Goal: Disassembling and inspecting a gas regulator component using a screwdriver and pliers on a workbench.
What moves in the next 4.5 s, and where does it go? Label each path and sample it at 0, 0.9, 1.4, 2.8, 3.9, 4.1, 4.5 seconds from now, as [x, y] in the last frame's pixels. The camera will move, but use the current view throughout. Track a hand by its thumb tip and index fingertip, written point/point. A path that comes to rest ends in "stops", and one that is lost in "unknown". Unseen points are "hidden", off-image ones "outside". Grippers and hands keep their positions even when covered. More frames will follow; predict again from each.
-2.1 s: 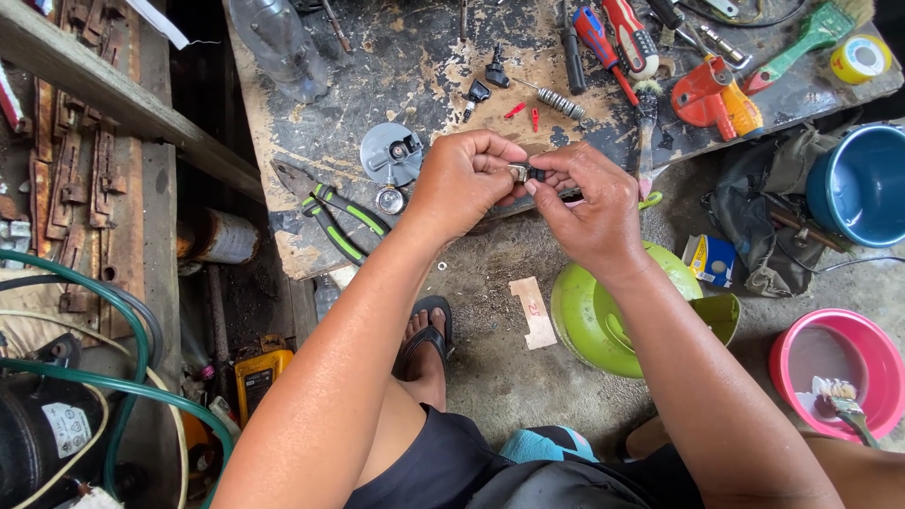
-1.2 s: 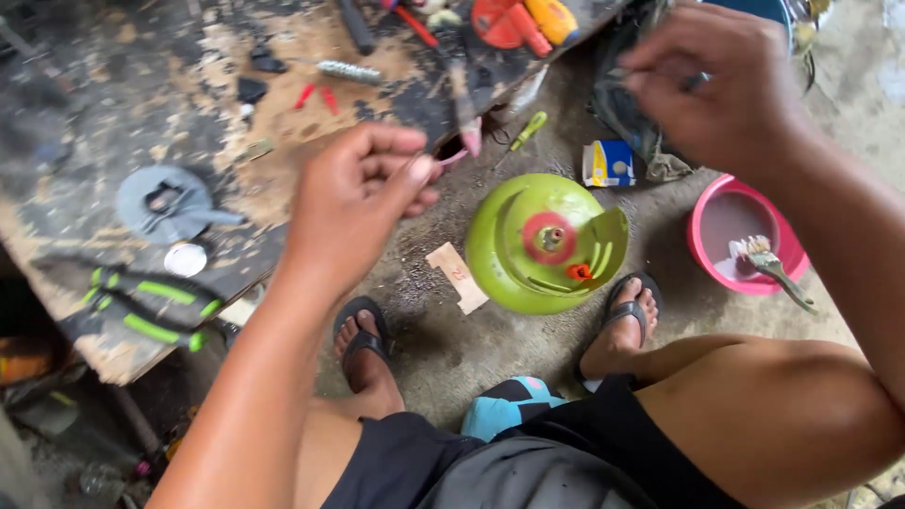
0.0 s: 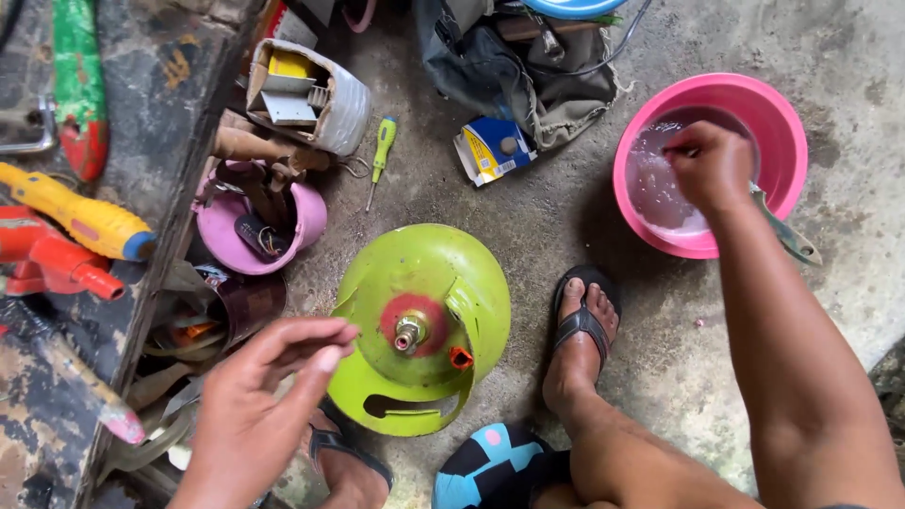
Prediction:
small black valve piece with metal end: [679, 150] [669, 165] [663, 174] [652, 164] hidden hidden outside
left hand: [336, 354]/[346, 331] outside unknown
right hand: [670, 151]/[667, 143] [723, 133]/[715, 127] [658, 184]/[662, 172] [655, 164]/[657, 166] unknown

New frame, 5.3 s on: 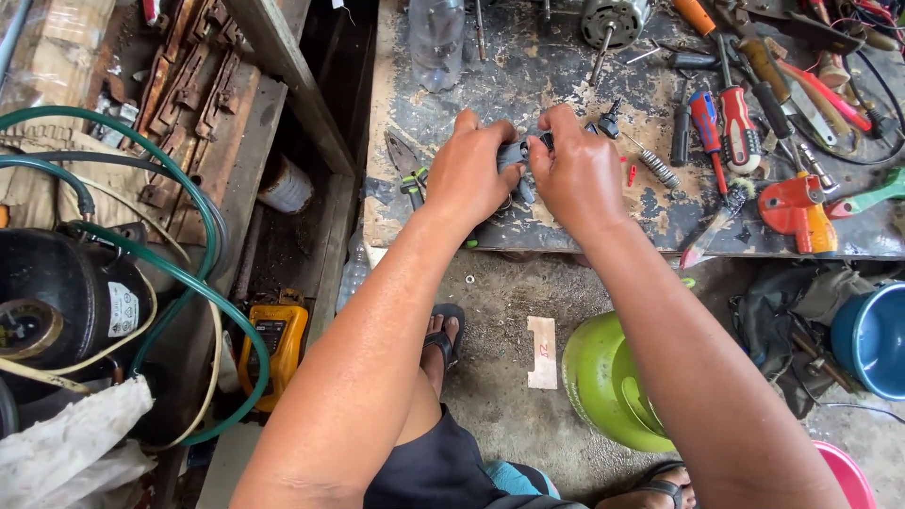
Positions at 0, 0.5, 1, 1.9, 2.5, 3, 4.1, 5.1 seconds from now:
grey gas regulator body: [513, 158] [517, 169] [517, 167] [516, 171] [520, 177] [519, 179] [562, 190] [548, 194]
small black valve piece with metal end: [539, 143] [548, 152] [551, 156] [544, 163] [547, 162] [543, 172] [607, 187] [581, 183]
left hand: [517, 171]/[513, 143] [523, 180]/[525, 153] [520, 180]/[524, 156] [518, 186]/[523, 160] [526, 193]/[526, 166] [521, 203]/[528, 168] [553, 204]/[584, 169] [565, 223]/[557, 180]
right hand: [534, 144]/[545, 131] [539, 146]/[554, 145] [555, 160]/[562, 144] [557, 158]/[560, 158] [549, 160]/[550, 183] [551, 174]/[551, 179] [612, 196]/[624, 192] [590, 188]/[602, 194]

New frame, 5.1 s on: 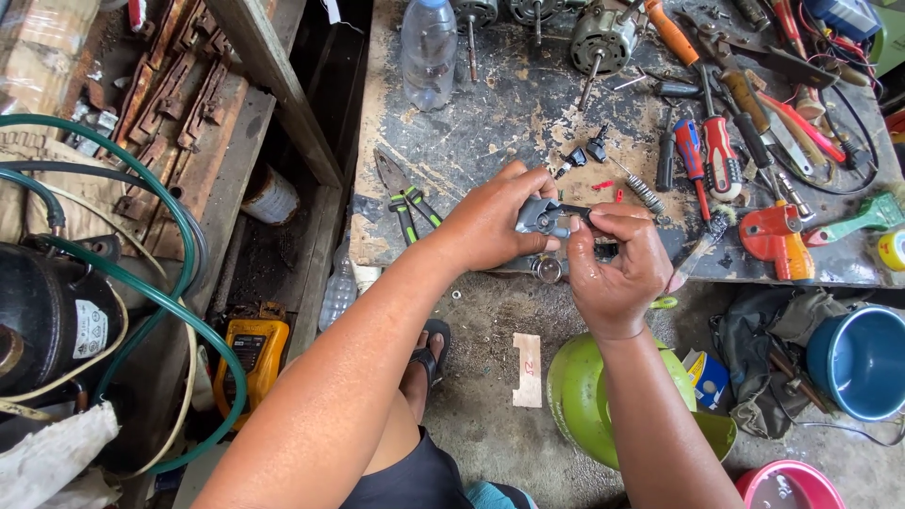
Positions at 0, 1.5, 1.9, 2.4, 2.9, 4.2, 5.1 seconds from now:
small black valve piece with metal end: [574, 211] [570, 218] [562, 217] [560, 218] [563, 221] [561, 235] [551, 235]
left hand: [557, 248]/[549, 205] [561, 260]/[557, 212] [551, 250]/[545, 214] [545, 244]/[544, 221] [536, 235]/[554, 211] stops
right hand: [582, 215]/[595, 222] [580, 222]/[587, 239] [567, 223]/[574, 246] [568, 218]/[574, 239] [570, 221]/[580, 224] [562, 246]/[563, 227] [560, 245]/[559, 248]

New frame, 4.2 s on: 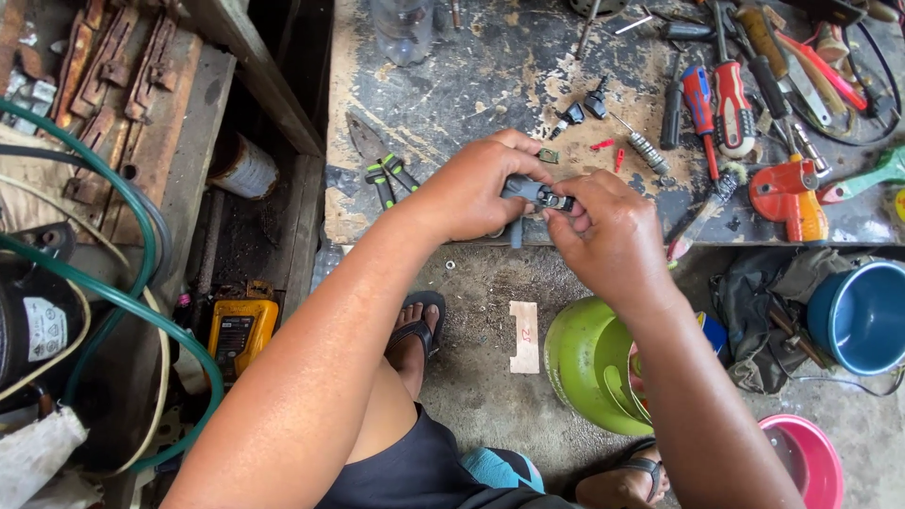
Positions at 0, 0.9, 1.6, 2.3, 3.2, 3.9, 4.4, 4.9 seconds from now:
grey gas regulator body: [522, 192] [522, 195] [522, 195] [525, 196] [529, 182] [522, 173] [515, 159] [509, 156]
left hand: [523, 205]/[543, 187] [526, 205]/[549, 181] [524, 203]/[547, 181] [528, 205]/[547, 182] [548, 205]/[563, 173] [555, 165]/[543, 155] [548, 146]/[534, 138] [541, 144]/[531, 138]
right hand: [557, 213]/[558, 192] [555, 213]/[554, 215] [542, 218]/[555, 219] [555, 212]/[550, 214] [573, 200]/[564, 204] [643, 169]/[646, 160] [626, 159]/[620, 142] [571, 170]/[565, 155]

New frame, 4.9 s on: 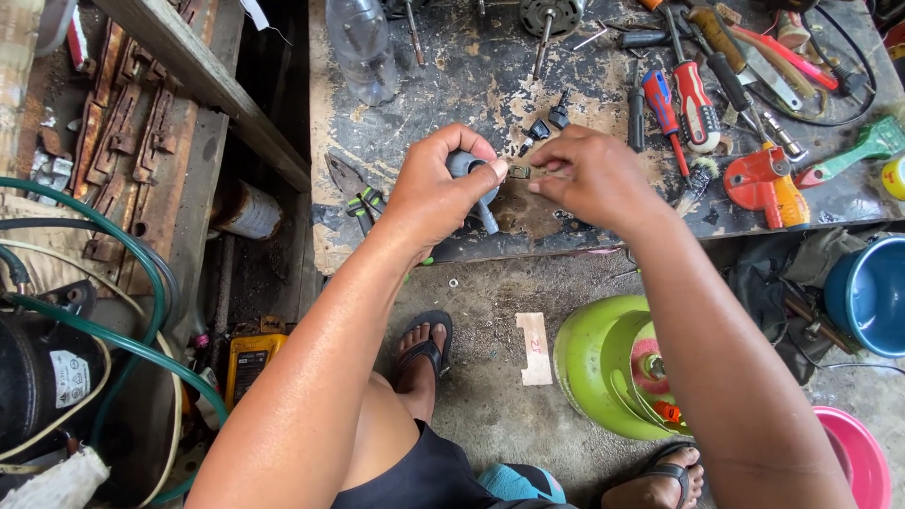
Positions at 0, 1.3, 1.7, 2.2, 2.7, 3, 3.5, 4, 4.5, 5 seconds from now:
grey gas regulator body: [471, 177] [452, 171] [444, 171] [474, 175] [514, 208] [583, 247] [650, 253] [660, 271] [626, 297] [580, 298]
black plunger with white tip: [537, 130] [533, 132] [540, 135] [665, 137] outside [807, 479] outside [877, 411] [771, 327] [651, 324]
left hand: [498, 163]/[490, 158] [482, 146]/[468, 159] [474, 148]/[458, 161] [501, 156]/[488, 163] [535, 198]/[526, 189] [594, 246]/[574, 232] [659, 255]/[641, 241] [664, 278]/[656, 272] [634, 283]/[626, 281] [591, 293]/[585, 291]
right hand: [541, 182]/[533, 168] [545, 141]/[531, 108] [539, 151]/[534, 123] [649, 151]/[647, 130] outside [810, 487]/[810, 476] outside [891, 457]/[898, 474] [776, 340]/[778, 325] [646, 329]/[651, 319]

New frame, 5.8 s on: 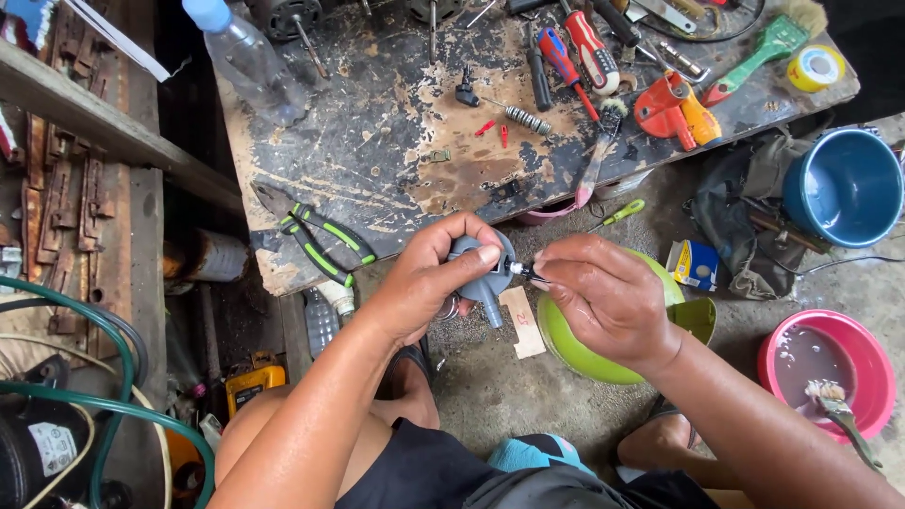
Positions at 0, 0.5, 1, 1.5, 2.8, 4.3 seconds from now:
grey gas regulator body: [481, 264] [472, 261] [484, 269] [486, 273] [485, 277] [499, 286]
black plunger with white tip: [527, 269] [527, 260] [529, 269] hidden hidden [528, 287]
left hand: [493, 248]/[496, 247] [492, 244]/[490, 243] [506, 254]/[503, 253] [511, 260]/[506, 258] [499, 262]/[499, 263] [500, 271]/[503, 275]
right hand: [543, 275]/[534, 276] [532, 270]/[530, 253] [521, 284]/[518, 261] [525, 271]/[520, 263] [544, 280]/[522, 286] [542, 311]/[536, 298]

